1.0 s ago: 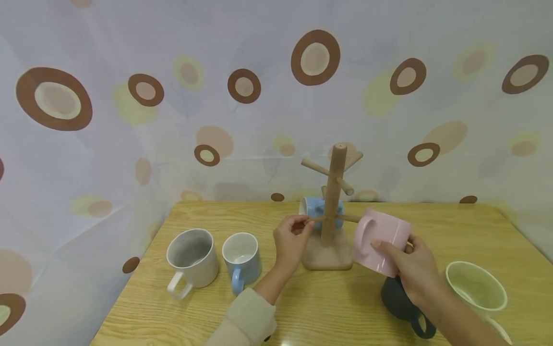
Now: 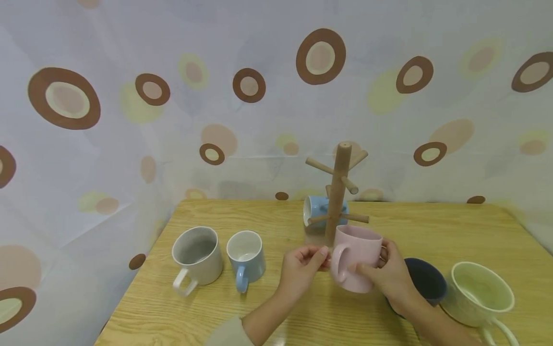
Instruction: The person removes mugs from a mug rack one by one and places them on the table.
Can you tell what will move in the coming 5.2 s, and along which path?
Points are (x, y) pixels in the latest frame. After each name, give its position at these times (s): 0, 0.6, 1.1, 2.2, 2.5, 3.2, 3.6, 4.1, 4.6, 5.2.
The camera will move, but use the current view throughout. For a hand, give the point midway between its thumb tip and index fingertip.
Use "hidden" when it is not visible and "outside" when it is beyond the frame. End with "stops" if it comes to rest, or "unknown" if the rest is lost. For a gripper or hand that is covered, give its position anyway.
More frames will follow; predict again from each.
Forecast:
pink mug: (356, 258) (343, 266) (329, 265) (290, 254) stops
left hand: (332, 249) (334, 265) (329, 268) (294, 273) (294, 272) (294, 272) (294, 270) (295, 270) (295, 273) (295, 277)
right hand: (366, 248) (352, 255) (341, 255) (369, 210) (367, 214) stops

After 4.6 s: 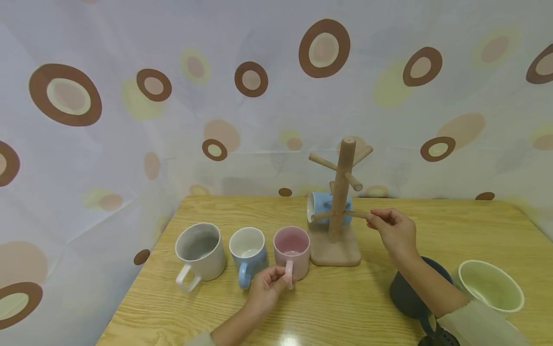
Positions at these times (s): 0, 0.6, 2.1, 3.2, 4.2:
left hand: (297, 270) (298, 275) (298, 244) (322, 215) unknown

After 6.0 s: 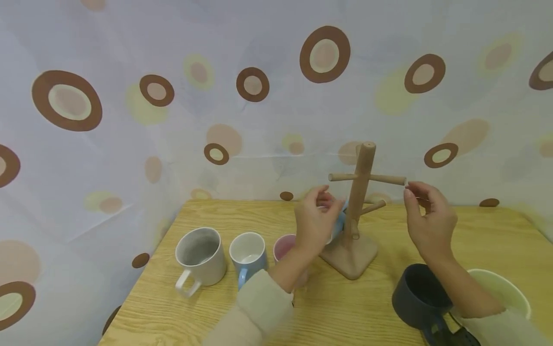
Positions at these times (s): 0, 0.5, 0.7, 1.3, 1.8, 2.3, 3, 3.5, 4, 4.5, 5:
light blue mug with white inside: (336, 224) (336, 224) (336, 224) (336, 224) (336, 224) (336, 224) (336, 224) (339, 235) stops
left hand: (343, 193) (338, 174) (338, 174) (346, 178) (364, 185) (373, 185) (344, 197) (330, 214) (331, 221) (334, 225) (333, 226)
right hand: (407, 187) (401, 179) (400, 178) (401, 170) (400, 161) (397, 154) (394, 192) (383, 215) stops

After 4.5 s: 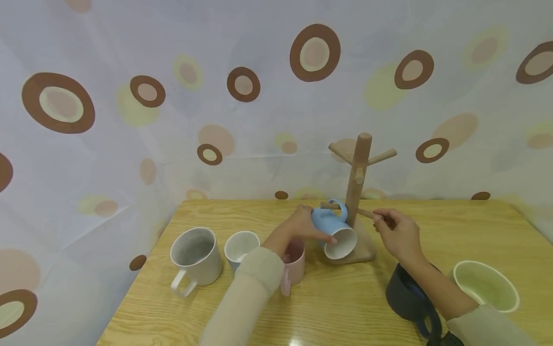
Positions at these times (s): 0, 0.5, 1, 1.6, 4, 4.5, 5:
light blue mug with white inside: (334, 234) (333, 234) (320, 232) (319, 229) (348, 294) (338, 270) (344, 269)
left hand: (329, 222) (328, 223) (318, 219) (313, 217) (323, 287) (331, 284) (348, 287)
right hand: (377, 212) (376, 212) (377, 212) (343, 238) (356, 276) (373, 246) (399, 226)

